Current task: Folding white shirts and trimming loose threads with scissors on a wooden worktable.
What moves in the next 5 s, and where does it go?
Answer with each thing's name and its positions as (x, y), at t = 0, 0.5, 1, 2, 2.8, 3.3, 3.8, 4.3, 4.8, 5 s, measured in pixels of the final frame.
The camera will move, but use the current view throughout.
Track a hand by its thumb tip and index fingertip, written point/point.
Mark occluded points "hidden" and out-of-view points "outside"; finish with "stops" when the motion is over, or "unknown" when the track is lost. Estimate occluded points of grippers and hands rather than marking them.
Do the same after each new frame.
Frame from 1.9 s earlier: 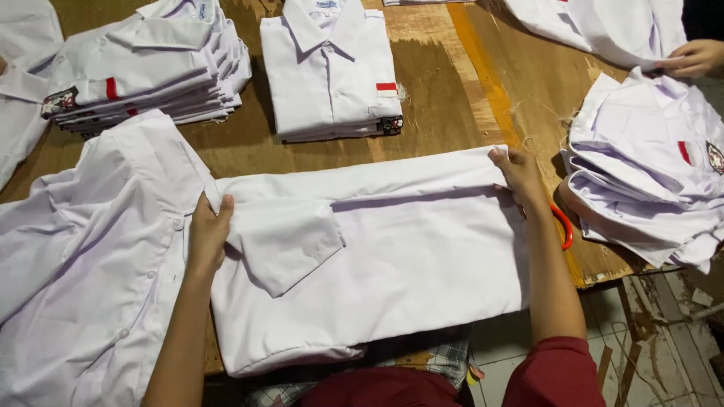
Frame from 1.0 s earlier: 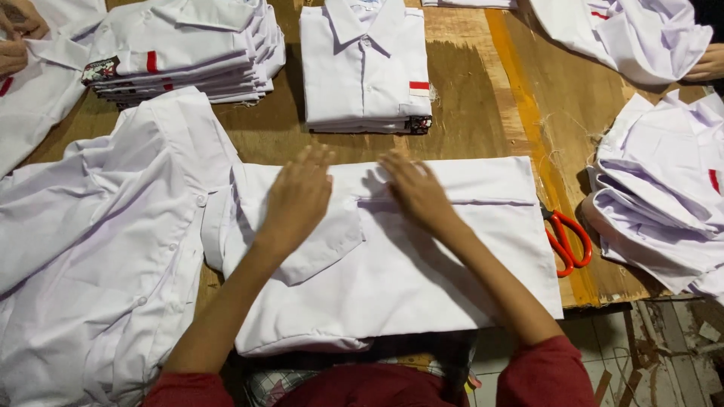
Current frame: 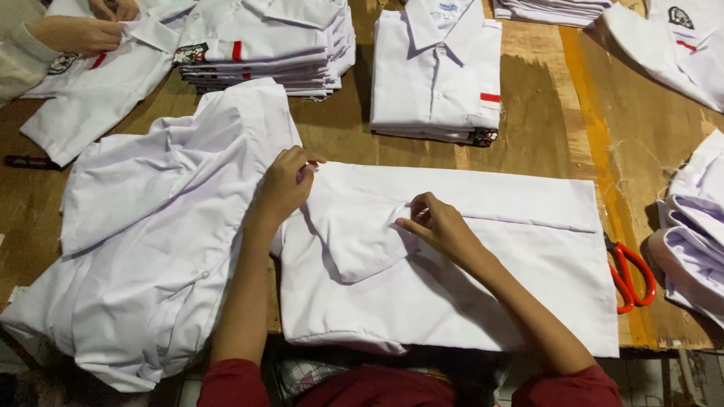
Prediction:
left hand: (313, 168)/(322, 164) (316, 180)/(326, 178) (319, 185)/(326, 178) (277, 162)/(301, 156) (332, 181)/(333, 159) (358, 199)/(350, 169) (293, 166)/(294, 175) (295, 172)/(295, 170) (289, 161)/(288, 169) (286, 161)/(289, 165)
right hand: (400, 225)/(413, 211) (420, 248)/(415, 224) (325, 287)/(309, 247) (381, 224)/(371, 208) (393, 183)/(387, 173) (378, 218)/(377, 189) (342, 176)/(333, 165) (310, 161)/(314, 158) stops

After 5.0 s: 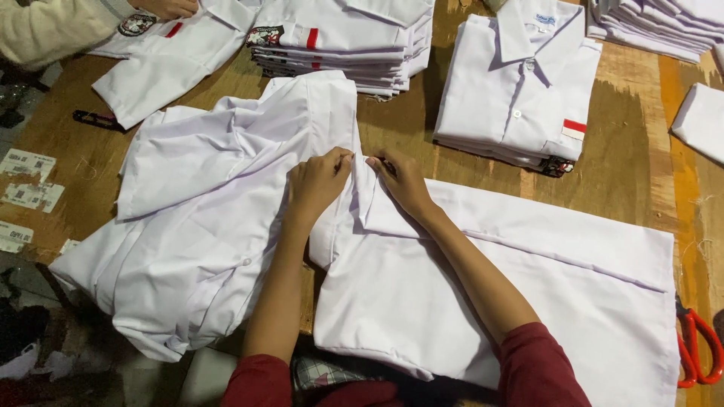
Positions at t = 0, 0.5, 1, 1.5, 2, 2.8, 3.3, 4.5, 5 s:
white short-sleeved shirt: (486, 283) (486, 283) (488, 283) (486, 290) (483, 289) (468, 280) (466, 272) (470, 277) (488, 292)
left hand: (344, 159)/(346, 163) (349, 160)/(348, 164) (354, 161)/(350, 163) (406, 184)/(411, 160) (421, 217)/(424, 184) (561, 269)/(583, 244) (659, 268)/(656, 262) (623, 271)/(632, 261) (398, 303)/(416, 275)
right hand: (369, 160)/(371, 161) (367, 161)/(370, 161) (365, 163)/(378, 169) (410, 205)/(404, 173) (526, 232)/(526, 204) (700, 272)/(704, 259) (662, 274)/(673, 277) (675, 263)/(698, 241) (580, 327)/(587, 298)

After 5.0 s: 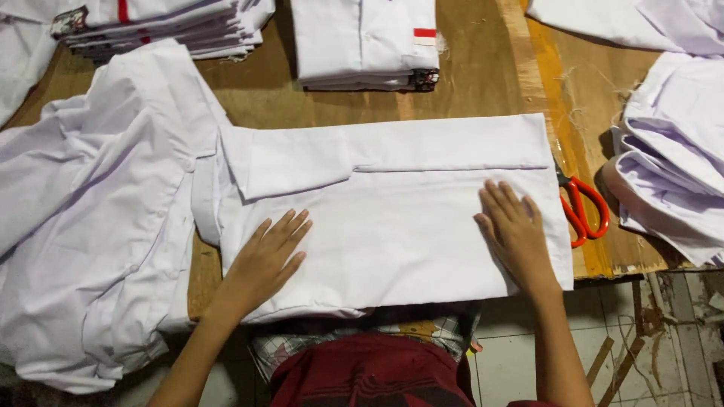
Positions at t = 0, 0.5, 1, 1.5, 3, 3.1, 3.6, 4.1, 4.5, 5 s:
white short-sleeved shirt: (387, 215) (381, 218) (383, 216) (380, 214) (383, 212) (385, 214) (377, 213) (379, 216) (369, 216) (359, 217)
left hand: (303, 253)/(313, 222) (234, 241)/(256, 227) (212, 234)/(230, 221) (190, 214)/(172, 202) (288, 232)/(291, 201) (289, 232)/(292, 201) (286, 234)/(291, 204) (219, 236)/(231, 229) (224, 237)/(231, 231) (216, 239)/(223, 233)
right hand: (477, 220)/(478, 192) (317, 285)/(304, 255) (454, 231)/(462, 203) (389, 243)/(384, 215) (412, 227)/(406, 197) (464, 217)/(462, 188) (521, 209)/(533, 184) (279, 275)/(266, 265) (251, 277)/(251, 275) (234, 322)/(220, 322)

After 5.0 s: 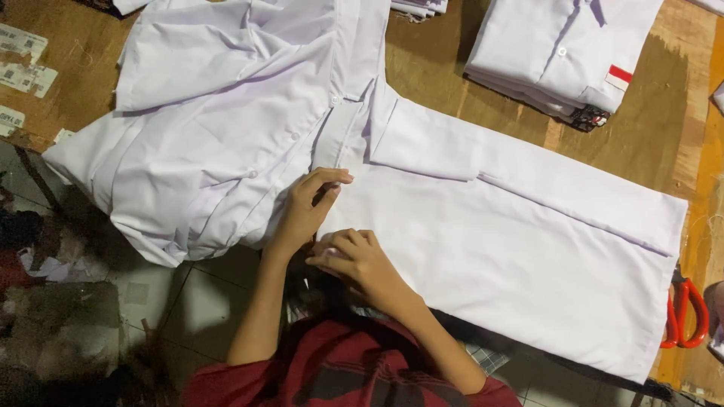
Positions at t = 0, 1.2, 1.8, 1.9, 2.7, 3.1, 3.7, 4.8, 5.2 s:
white short-sleeved shirt: (490, 230) (493, 230) (481, 229) (481, 227) (486, 218) (492, 221) (486, 220) (489, 216) (505, 217)
left hand: (340, 186)/(351, 184) (320, 268)/(353, 243) (300, 260)/(349, 238) (294, 257)/(348, 238) (312, 184)/(330, 183) (327, 182)/(321, 201) (328, 192)/(323, 189) (330, 198)/(320, 187) (334, 196)/(324, 192)
right hand: (325, 269)/(313, 263) (517, 343)/(505, 301) (618, 381)/(606, 329) (617, 375)/(624, 331) (669, 325)/(667, 325) (664, 308)/(662, 318) (646, 297)/(666, 303) (660, 279)/(680, 284) (455, 266)/(436, 252)

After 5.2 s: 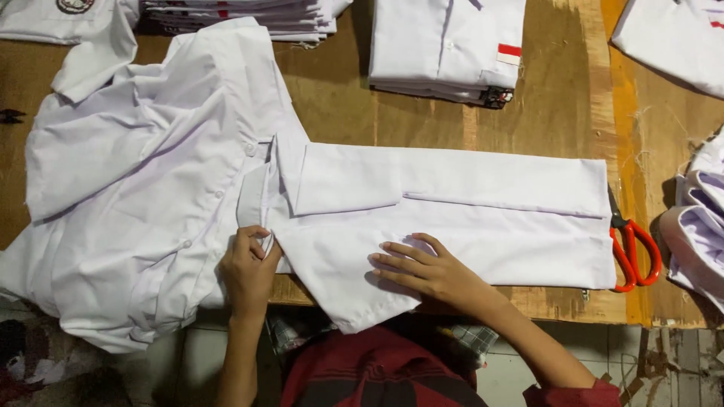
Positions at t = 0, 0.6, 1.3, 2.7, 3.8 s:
left hand: (275, 239)/(262, 239) (276, 231)/(260, 237) (351, 243)/(362, 213) (335, 251)/(347, 227) (262, 261)/(266, 249)
right hand: (397, 279)/(375, 272) (389, 180)/(403, 188) (393, 273)/(386, 234) (542, 238)/(543, 205) (420, 236)/(408, 228)

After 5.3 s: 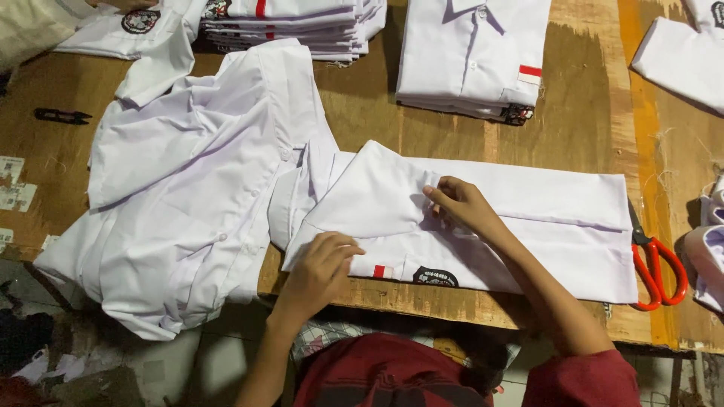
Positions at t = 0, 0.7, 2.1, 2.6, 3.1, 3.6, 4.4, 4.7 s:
left hand: (349, 258)/(360, 254) (322, 222)/(335, 209) (360, 241)/(374, 237) (368, 242)/(373, 209) (361, 226)/(355, 191) (361, 225)/(348, 188) (449, 300)/(461, 263) (441, 285)/(461, 271)
right hand: (426, 190)/(427, 191) (408, 227)/(387, 213) (409, 251)/(417, 240) (401, 257)/(404, 246) (366, 252)/(367, 221) (389, 262)/(387, 228) (546, 248)/(547, 220) (602, 270)/(612, 261)

